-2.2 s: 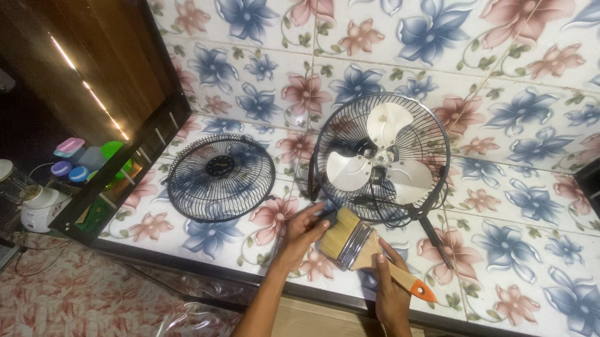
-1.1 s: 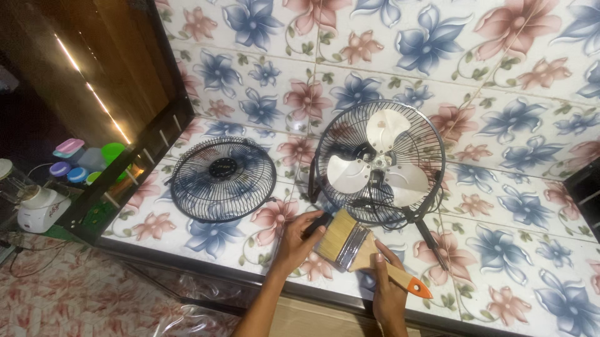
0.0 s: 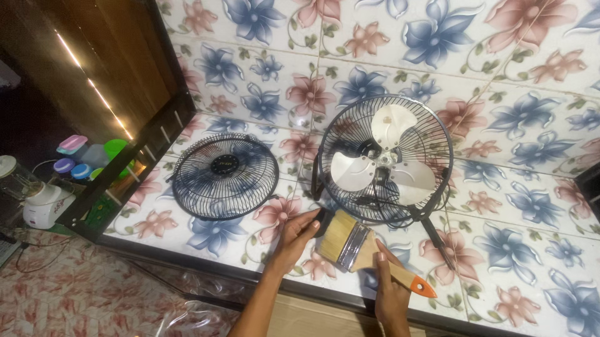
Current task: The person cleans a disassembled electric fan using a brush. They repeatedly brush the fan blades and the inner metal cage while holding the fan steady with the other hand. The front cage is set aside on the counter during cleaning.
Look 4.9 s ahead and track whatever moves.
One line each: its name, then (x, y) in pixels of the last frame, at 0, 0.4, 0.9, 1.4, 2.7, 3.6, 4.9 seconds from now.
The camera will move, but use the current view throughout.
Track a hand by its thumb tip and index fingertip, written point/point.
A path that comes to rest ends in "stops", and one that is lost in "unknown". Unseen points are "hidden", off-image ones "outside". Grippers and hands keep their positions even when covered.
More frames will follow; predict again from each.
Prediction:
wooden paintbrush with orange tip: (366, 251) (361, 253) (368, 257) (390, 257) (401, 252) (412, 257) (414, 253)
small round black fan cap: (322, 221) (318, 223) (322, 218) (332, 214) (343, 224) (348, 228) (342, 240)
left hand: (318, 224)/(321, 211) (321, 228)/(326, 213) (319, 223)/(320, 209) (326, 215)/(331, 204) (335, 226)/(341, 215) (348, 233)/(352, 216) (354, 243)/(360, 229)
right hand: (381, 257)/(378, 245) (380, 256)/(373, 245) (390, 258)/(378, 245) (411, 258)/(400, 244) (425, 253)/(415, 242) (434, 259)/(425, 247) (432, 258)/(430, 247)

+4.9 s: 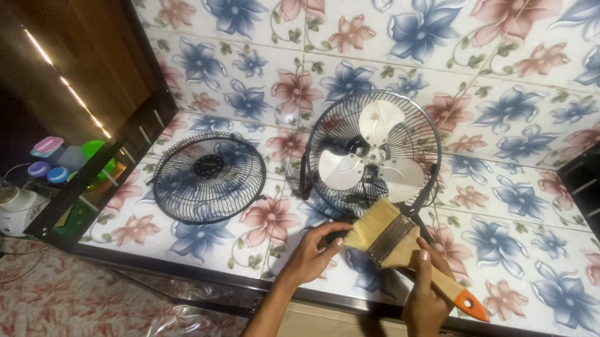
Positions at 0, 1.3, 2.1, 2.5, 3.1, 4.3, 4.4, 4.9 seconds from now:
wooden paintbrush with orange tip: (405, 250) (395, 266) (349, 241) (425, 262) (415, 257) (386, 260) (384, 260) (382, 255)
small round black fan cap: (333, 239) (309, 213) (297, 213) (316, 217) (330, 225) (334, 234) stops
left hand: (345, 242)/(351, 227) (318, 216)/(320, 211) (299, 207)/(299, 202) (311, 209)/(315, 201) (323, 216)/(332, 206) (327, 223)/(338, 215) (328, 223)/(338, 213) (330, 224)/(338, 218)
right hand: (424, 255)/(421, 243) (413, 272)/(409, 263) (354, 249)/(348, 245) (420, 247)/(415, 253) (412, 249)/(416, 256) (386, 268)/(378, 261) (386, 270)/(379, 262) (379, 268)/(373, 259)

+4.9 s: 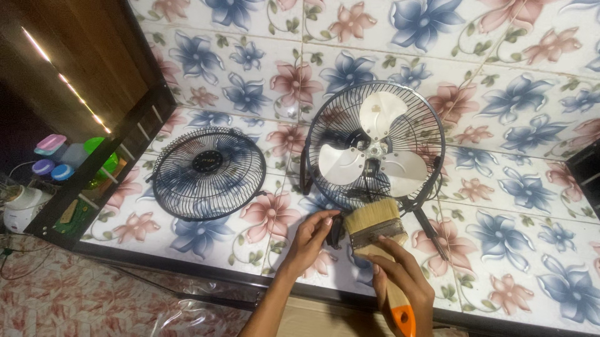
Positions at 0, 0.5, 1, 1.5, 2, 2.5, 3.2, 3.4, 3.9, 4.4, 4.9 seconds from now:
wooden paintbrush with orange tip: (382, 251) (368, 250) (372, 248) (363, 253) (374, 261) (361, 273) (389, 258) (399, 257) (389, 257) (353, 243) (420, 293)
small round black fan cap: (335, 231) (333, 230) (333, 231) (328, 229) (328, 225) (328, 222) (332, 225) (334, 224) (330, 219) (306, 214) (305, 217)
left hand: (330, 220)/(338, 214) (327, 218)/(335, 213) (328, 219)/(336, 213) (325, 216)/(336, 210) (321, 213)/(334, 208) (321, 213)/(335, 209) (334, 223)/(335, 213) (332, 221)/(334, 212) (324, 215)/(330, 210) (294, 205)/(309, 199) (293, 202)/(310, 199)
right hand: (379, 264)/(373, 255) (359, 268)/(357, 259) (362, 262)/(360, 255) (362, 269)/(359, 261) (380, 272)/(372, 269) (365, 276)/(357, 278) (397, 269)/(389, 263) (406, 270)/(400, 264) (392, 269)/(386, 263) (354, 248)/(351, 243) (424, 283)/(423, 278)

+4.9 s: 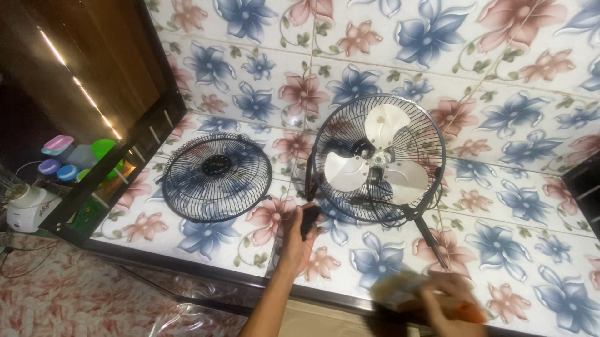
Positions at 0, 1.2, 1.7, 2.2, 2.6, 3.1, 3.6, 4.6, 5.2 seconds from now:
wooden paintbrush with orange tip: (420, 298) (409, 278) (428, 263) (433, 263) (412, 268) (395, 274) (388, 268) (385, 270) (370, 273)
small round black fan cap: (308, 221) (357, 252) (364, 246) (359, 241) (357, 237) (342, 239) (338, 231) (334, 226) (332, 226)
left hand: (298, 207)/(314, 204) (370, 262)/(367, 225) (370, 257)/(363, 225) (360, 251)/(360, 240) (361, 250)/(359, 242) (352, 246)/(346, 240) (347, 239)/(341, 218) (342, 230)/(335, 212) (323, 217)/(335, 211)
right hand: (424, 288)/(424, 284) (433, 297)/(428, 290) (435, 290)/(432, 282) (443, 284)/(441, 275) (429, 285)/(424, 279) (412, 285)/(408, 280) (393, 280)/(395, 270) (396, 285)/(404, 263) (381, 285)/(383, 260)

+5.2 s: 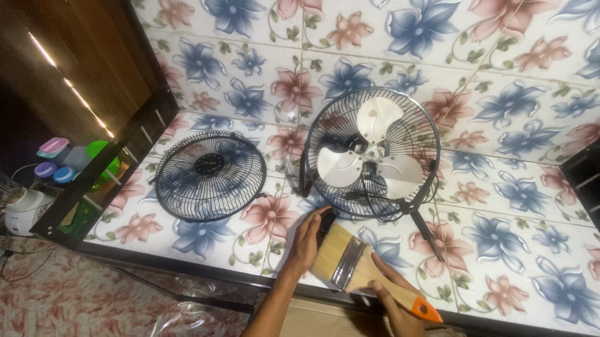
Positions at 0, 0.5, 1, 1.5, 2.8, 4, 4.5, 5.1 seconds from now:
wooden paintbrush with orange tip: (364, 270) (348, 251) (346, 253) (344, 253) (369, 255) (388, 259) (394, 266) (388, 253)
small round black fan cap: (325, 224) (321, 215) (322, 218) (323, 220) (310, 222) (323, 226) (361, 224) (473, 235)
left hand: (316, 214)/(329, 208) (311, 214)/(323, 210) (310, 215)/(325, 211) (314, 214)/(325, 214) (297, 207)/(314, 203) (320, 217)/(327, 210) (369, 226)/(368, 209) (475, 226)/(481, 215)
right hand: (375, 282)/(377, 257) (357, 256)/(350, 239) (352, 252)/(346, 235) (352, 256)/(344, 242) (385, 259)/(381, 244) (401, 268)/(396, 253) (411, 259)/(406, 261) (403, 261)/(408, 259)

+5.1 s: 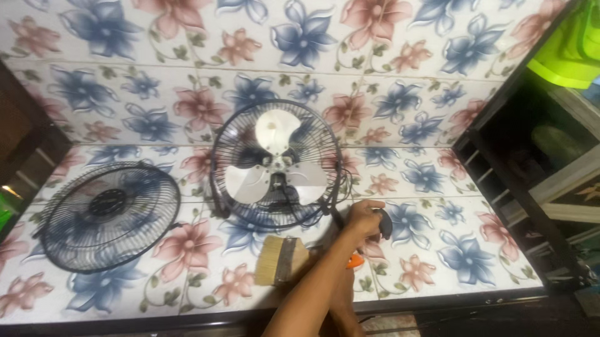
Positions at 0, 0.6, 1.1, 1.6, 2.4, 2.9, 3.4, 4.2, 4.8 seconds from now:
wooden paintbrush with orange tip: (298, 260) (301, 256) (295, 256) (298, 250) (288, 252) stops
small round black fan cap: (383, 224) (378, 227) (382, 230) (379, 229) (379, 229) (379, 229) (379, 229) (379, 229) (367, 225)
left hand: (379, 216)/(383, 205) (372, 223)/(376, 211) (381, 222)/(380, 211) (261, 213)/(245, 183) (270, 255)/(260, 221) (267, 256)/(256, 220) (268, 255)/(256, 219) (265, 243)/(243, 209) (264, 243)/(247, 212)
right hand: (317, 264)/(324, 260) (315, 252)/(324, 265) (314, 258)/(323, 262) (312, 242)/(323, 260) (307, 244)/(313, 271) (325, 258)/(317, 273) (304, 336)/outside (331, 237)/(343, 223) (344, 229)/(352, 223)

